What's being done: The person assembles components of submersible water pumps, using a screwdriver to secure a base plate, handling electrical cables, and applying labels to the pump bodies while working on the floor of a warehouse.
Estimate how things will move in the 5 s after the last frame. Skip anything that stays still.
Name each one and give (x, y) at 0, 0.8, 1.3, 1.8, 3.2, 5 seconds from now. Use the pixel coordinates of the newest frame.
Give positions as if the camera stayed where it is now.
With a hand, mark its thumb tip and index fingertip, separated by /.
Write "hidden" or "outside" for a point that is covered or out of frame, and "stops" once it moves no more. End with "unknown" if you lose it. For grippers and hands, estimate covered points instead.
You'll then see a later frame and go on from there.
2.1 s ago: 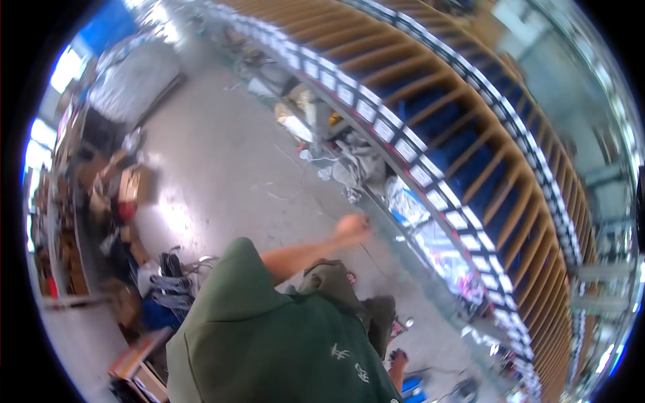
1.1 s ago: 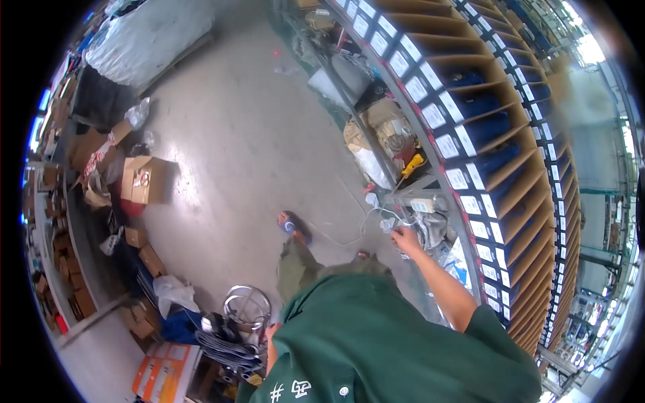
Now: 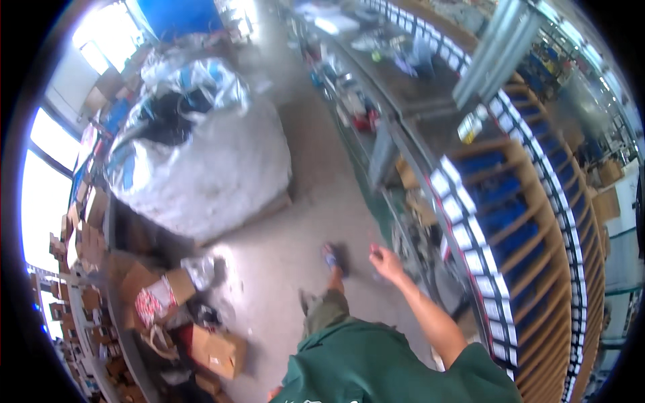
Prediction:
left hand: (284, 377)/(285, 381) (254, 82)/(252, 84) (245, 28)/(244, 29) outside outside (280, 67)/(279, 69)
right hand: (370, 255)/(375, 252) (311, 63)/(315, 64) (277, 26)/(280, 27) (281, 4)/(283, 5) (230, 30)/(228, 33) (275, 59)/(274, 62)

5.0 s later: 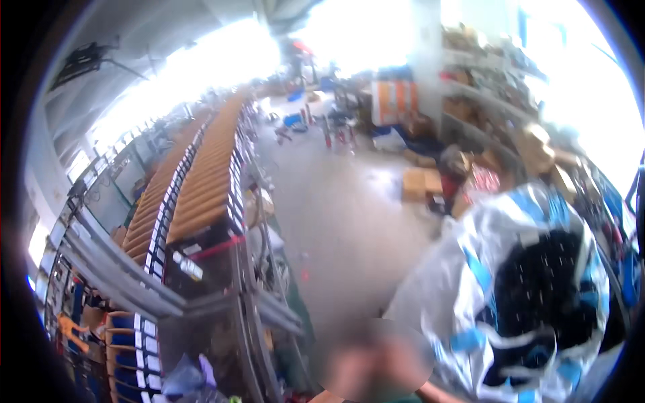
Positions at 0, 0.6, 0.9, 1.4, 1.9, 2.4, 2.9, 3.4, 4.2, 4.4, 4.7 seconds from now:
left hand: (365, 352)/(368, 353) (276, 215)/(276, 215) (288, 150)/(288, 151) (283, 140)/(283, 140) (285, 114)/(285, 114) (288, 107)/(288, 107) (298, 109)/(298, 110) (306, 115)/(306, 115) stops
right hand: (373, 357)/(374, 351) (353, 229)/(354, 229) (394, 227)/(399, 229) (343, 155)/(345, 157) (324, 129)/(325, 130) (319, 121)/(320, 123) (310, 111)/(311, 111) (309, 114)/(310, 114) (310, 114)/(310, 114) (316, 122)/(316, 123) (317, 132)/(318, 133)

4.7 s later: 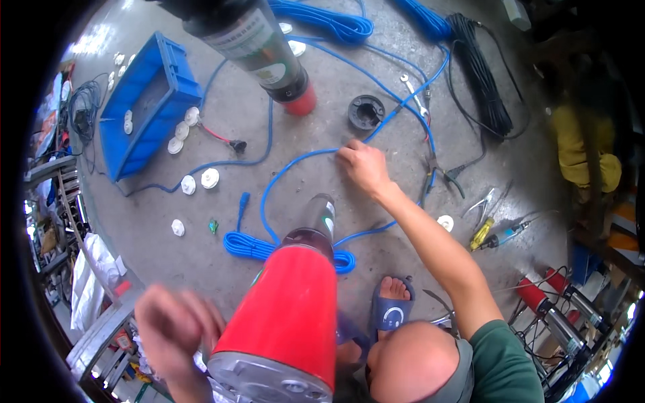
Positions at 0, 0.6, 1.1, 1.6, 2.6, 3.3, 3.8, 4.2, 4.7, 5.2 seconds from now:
left hand: (194, 318)/(199, 301) (299, 193)/(295, 184) (301, 186)/(300, 182) (237, 223)/(237, 217) (206, 395)/(211, 381) outside (221, 375)/(214, 364) (248, 355)/(240, 346) (249, 361)/(238, 353) (237, 347)/(224, 343)
right hand: (340, 160)/(341, 156) (342, 199)/(340, 197) (338, 201)/(336, 197) (545, 345)/(557, 356) (312, 377)/(324, 354) outside (345, 381)/(342, 383) (340, 374)/(320, 377) (342, 382)/(332, 381) (348, 374)/(346, 365)

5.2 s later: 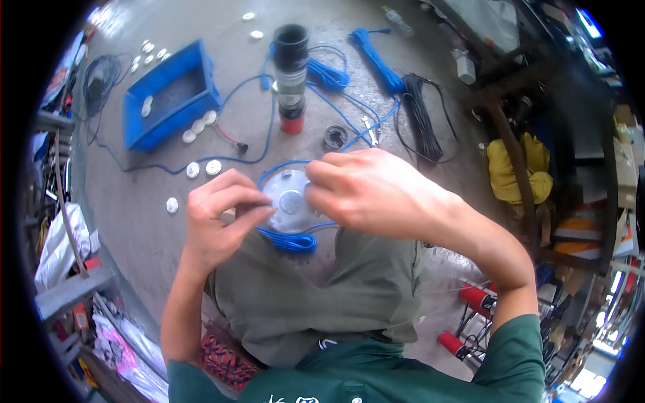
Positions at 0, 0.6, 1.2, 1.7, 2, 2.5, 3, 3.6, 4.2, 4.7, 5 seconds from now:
red and steel submersible pump with silver base plate and blue cable: (290, 200) (290, 200) (290, 200) (290, 200) (290, 200) (297, 199) (293, 204) (291, 208) (291, 211) (267, 221) (275, 238)
long yellow-handled screwdriver: hidden (430, 232) (424, 230) (480, 209) (553, 304) (412, 256) (289, 223) (312, 200) (218, 193) (246, 268) (196, 244)
left hand: (267, 211)/(265, 199) (258, 209)/(263, 201) (252, 214)/(251, 203) (264, 214)/(264, 204) (259, 213)/(261, 201) (328, 214)/(275, 159) (331, 211)/(284, 168) (333, 214)/(288, 170) (333, 217)/(286, 172) (293, 207)/(265, 189) (295, 209)/(290, 192)
right hand: (335, 207)/(335, 195) (441, 182)/(444, 189) (419, 224)/(431, 224) (478, 215)/(474, 202) (491, 224)/(479, 223) (348, 189)/(341, 191) (329, 193)/(321, 182) (325, 194)/(334, 181) (306, 186)/(299, 169) (284, 198)/(300, 196) (280, 204)/(269, 184)

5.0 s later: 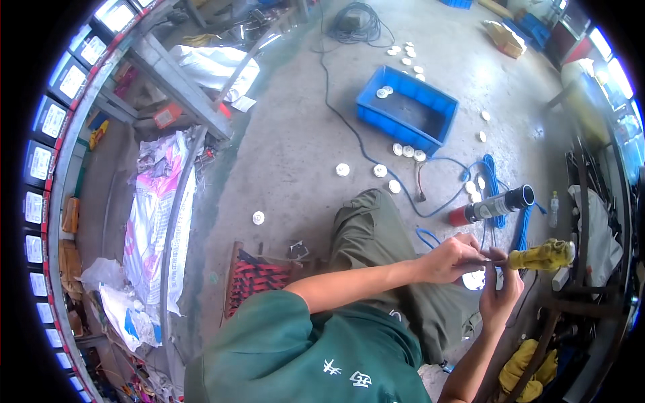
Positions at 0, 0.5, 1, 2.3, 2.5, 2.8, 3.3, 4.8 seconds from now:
red and steel submersible pump with silver base plate and blue cable: (472, 276) (477, 274) (475, 276) (475, 272) (487, 275) (513, 283) (478, 268) (475, 272)
long yellow-handled screwdriver: (518, 260) (523, 271) (520, 264) (524, 282) (532, 287) (554, 296) (549, 293) (546, 268)
left hand: (477, 272)/(484, 263) (481, 266)/(482, 260) (473, 289)/(489, 254) (486, 284)/(492, 280) (489, 289)/(497, 282) (526, 317)/(550, 280) (467, 284)/(496, 253) (483, 286)/(481, 252)
right hand: (484, 265)/(494, 254) (489, 263)/(496, 254) (489, 262)/(497, 259) (498, 289)/(523, 274) (549, 309)/(590, 264) (548, 277)/(578, 281) (565, 273)/(576, 280) (597, 245)/(585, 252)

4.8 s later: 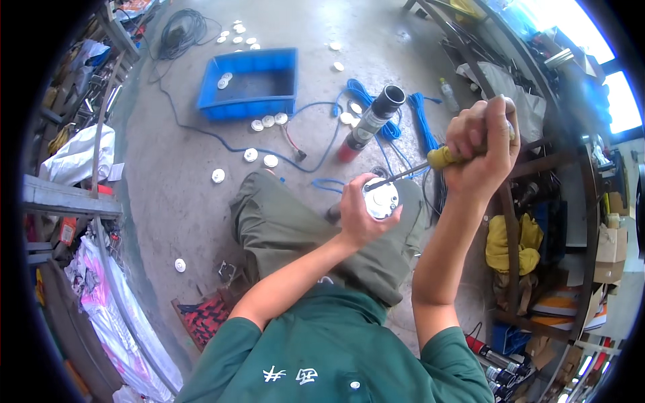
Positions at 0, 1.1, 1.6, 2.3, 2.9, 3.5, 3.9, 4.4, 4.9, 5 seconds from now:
red and steel submersible pump with silver base plate and blue cable: (376, 199) (381, 216) (388, 210) (341, 189) (317, 169) (284, 161) (281, 166) (287, 157) (279, 168) (270, 167)
long yellow-handled screwdriver: (438, 159) (437, 166) (472, 207) (393, 328) (409, 320) (426, 310) (404, 294) (408, 281) (381, 310) (389, 302)
left hand: (397, 207)/(371, 177) (415, 177)/(415, 154) (373, 192)/(385, 196) (346, 168)/(354, 171) (289, 127)/(329, 118) (257, 125)/(292, 117) (254, 128)/(298, 121) (256, 127)/(297, 117) (249, 150)/(305, 106) (234, 143)/(293, 105)
right hand: (498, 98)/(486, 115) (429, 113)/(437, 108) (501, 217)/(500, 207) (402, 341)/(389, 334) (419, 345)/(398, 326) (433, 333)/(440, 308) (408, 317)/(423, 291) (408, 306)/(428, 284) (405, 316)/(378, 321) (403, 321)/(402, 299)

